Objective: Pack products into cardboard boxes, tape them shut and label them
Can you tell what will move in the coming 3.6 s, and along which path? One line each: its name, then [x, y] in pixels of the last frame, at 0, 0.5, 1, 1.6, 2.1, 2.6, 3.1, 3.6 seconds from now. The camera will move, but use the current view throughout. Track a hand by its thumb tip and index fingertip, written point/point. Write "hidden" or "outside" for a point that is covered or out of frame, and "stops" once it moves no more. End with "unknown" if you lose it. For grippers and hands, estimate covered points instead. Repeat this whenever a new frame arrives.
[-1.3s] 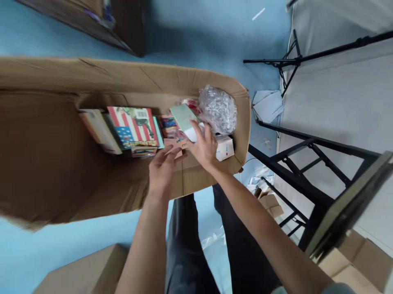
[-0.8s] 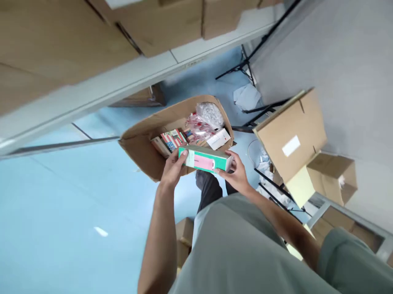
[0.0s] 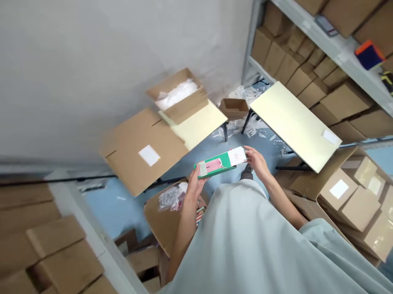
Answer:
green product carton with bottle picture: [220, 163] [265, 133] [276, 99] [282, 93] [290, 97] [294, 91] [284, 95] [274, 105]
left hand: [200, 164]/[204, 164] [254, 126]/[254, 129] [271, 94]/[269, 97] [281, 86]/[276, 90] [285, 89]/[278, 97] [289, 84]/[283, 87] [277, 84]/[273, 92] [274, 93]/[270, 97]
right hand: [243, 152]/[239, 148] [279, 135]/[277, 131] [290, 105]/[288, 108] [295, 100]/[293, 104] [307, 100]/[302, 107] [312, 94]/[305, 103] [300, 94]/[296, 100] [300, 102]/[295, 107]

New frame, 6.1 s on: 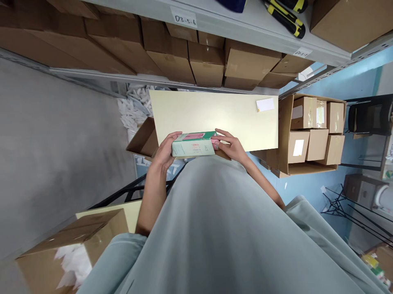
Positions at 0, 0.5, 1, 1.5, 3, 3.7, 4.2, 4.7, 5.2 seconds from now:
green product carton with bottle picture: [193, 145] [195, 141] [192, 140] [196, 135] [191, 129] hidden hidden [211, 128] [211, 128]
pink thermos bottle: [216, 145] hidden hidden hidden [233, 127] [215, 123] [211, 126] [219, 127] [222, 125]
left hand: [178, 135]/[181, 133] [178, 133]/[181, 132] [176, 132]/[180, 130] [174, 128]/[177, 127] [169, 124]/[172, 130] [214, 141]/[208, 127] [212, 142]/[207, 128] [208, 138]/[215, 137] [211, 126]/[221, 130]
right hand: [212, 142]/[210, 140] [216, 135]/[215, 135] [213, 143]/[210, 135] [213, 139]/[211, 131] [246, 123]/[245, 120] [216, 99]/[221, 102] [209, 103]/[212, 105] [230, 97]/[217, 96] [227, 102]/[222, 110]

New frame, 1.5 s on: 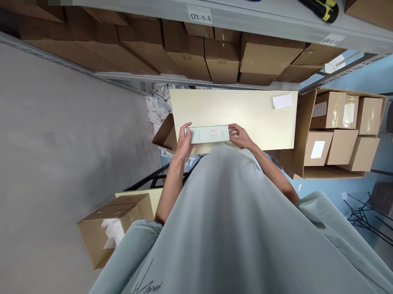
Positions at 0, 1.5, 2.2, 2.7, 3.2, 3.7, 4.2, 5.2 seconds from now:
green product carton with bottle picture: [209, 134] [205, 127] hidden hidden [223, 129] stops
pink thermos bottle: hidden [246, 126] [227, 123] [224, 125] [231, 127] [235, 125] [213, 119] [200, 112]
left hand: [189, 127]/[193, 125] [186, 122]/[188, 127] [226, 141]/[221, 126] [224, 141]/[220, 127] [221, 138]/[228, 136] [224, 126]/[234, 129] [212, 134]/[207, 120] [202, 125]/[196, 120]
right hand: [226, 138]/[224, 130] [260, 122]/[259, 119] [229, 99]/[235, 102] [222, 103]/[226, 104] [243, 97]/[230, 95] [241, 100]/[236, 108] [216, 97]/[214, 98] [206, 102]/[206, 101]

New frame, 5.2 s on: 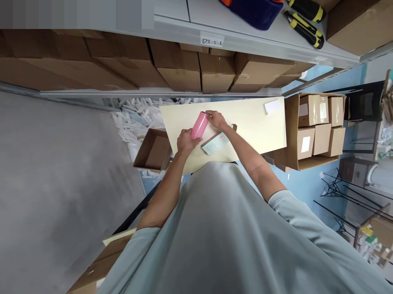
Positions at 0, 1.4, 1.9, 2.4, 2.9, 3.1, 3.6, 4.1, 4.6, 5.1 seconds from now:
green product carton with bottle picture: [216, 143] [227, 149] [226, 153] [225, 152] [222, 158] [219, 159] [209, 158] [198, 160] [217, 159] [230, 152]
pink thermos bottle: [200, 126] [206, 129] [206, 129] [206, 129] [206, 129] [206, 129] [204, 129] [207, 129] [228, 126] [233, 135]
left hand: [204, 139]/[196, 134] [230, 152]/[227, 142] [230, 157]/[223, 144] [228, 156]/[218, 145] [223, 152]/[218, 141] [226, 158]/[216, 143] [215, 165]/[198, 147] [206, 165]/[186, 148] [226, 154]/[214, 139] [238, 146]/[227, 131]
right hand: [205, 115]/[204, 114] [234, 142]/[231, 138] [234, 147]/[232, 148] [230, 149]/[231, 150] [225, 156]/[223, 158] [223, 160]/[222, 162] [205, 128]/[210, 118] [201, 118]/[207, 113] [232, 117]/[229, 105] [235, 137]/[231, 127]

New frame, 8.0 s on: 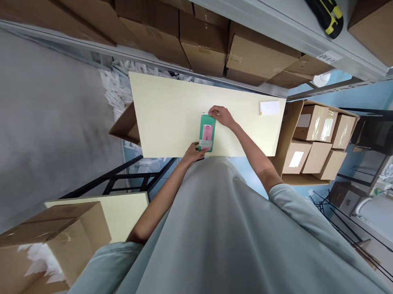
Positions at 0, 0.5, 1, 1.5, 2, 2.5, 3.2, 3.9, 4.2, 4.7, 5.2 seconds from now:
green product carton with bottle picture: [207, 133] [207, 133] [206, 132] [200, 129] [195, 131] [194, 132] [203, 135] [199, 120] [195, 130] [180, 128] [158, 131]
left hand: [211, 148]/[200, 143] [211, 148]/[202, 141] [209, 149]/[200, 139] [201, 147]/[187, 130] [189, 144]/[185, 127] [189, 144]/[184, 127] [197, 155]/[203, 132] [192, 140]/[195, 120] [175, 139]/[186, 132] [155, 145]/[159, 132] [122, 166]/[124, 124]
right hand: [208, 113]/[209, 116] [206, 115]/[210, 117] [205, 113]/[211, 114] [210, 119]/[214, 119] [214, 130]/[212, 127] [210, 127]/[208, 125] [213, 117]/[202, 108] [204, 81]/[211, 88] [207, 104]/[221, 102] [190, 96]/[207, 107] [189, 108]/[192, 116]

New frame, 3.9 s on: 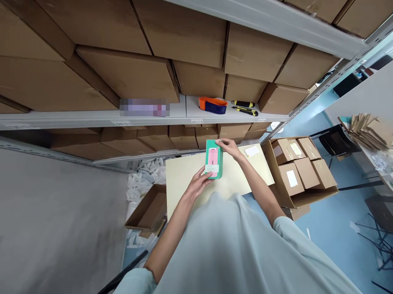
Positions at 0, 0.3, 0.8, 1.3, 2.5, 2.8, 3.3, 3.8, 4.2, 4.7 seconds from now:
green product carton with bottle picture: [214, 159] [214, 163] [207, 164] [195, 171] [204, 180] stops
left hand: [212, 172]/[211, 164] [204, 174]/[207, 171] [196, 177]/[195, 173] [189, 181]/[184, 169] [199, 181]/[201, 177] [197, 176]/[199, 176] [199, 179]/[199, 177] [207, 189]/[205, 182] [206, 190]/[204, 187] [203, 186]/[203, 185]
right hand: [214, 140]/[216, 143] [218, 145]/[222, 146] [210, 146]/[216, 151] [207, 158]/[208, 162] [205, 178]/[203, 177] [205, 171]/[205, 172] [208, 187]/[206, 183] [210, 188]/[206, 183] [210, 187]/[207, 184] [210, 183]/[207, 181]

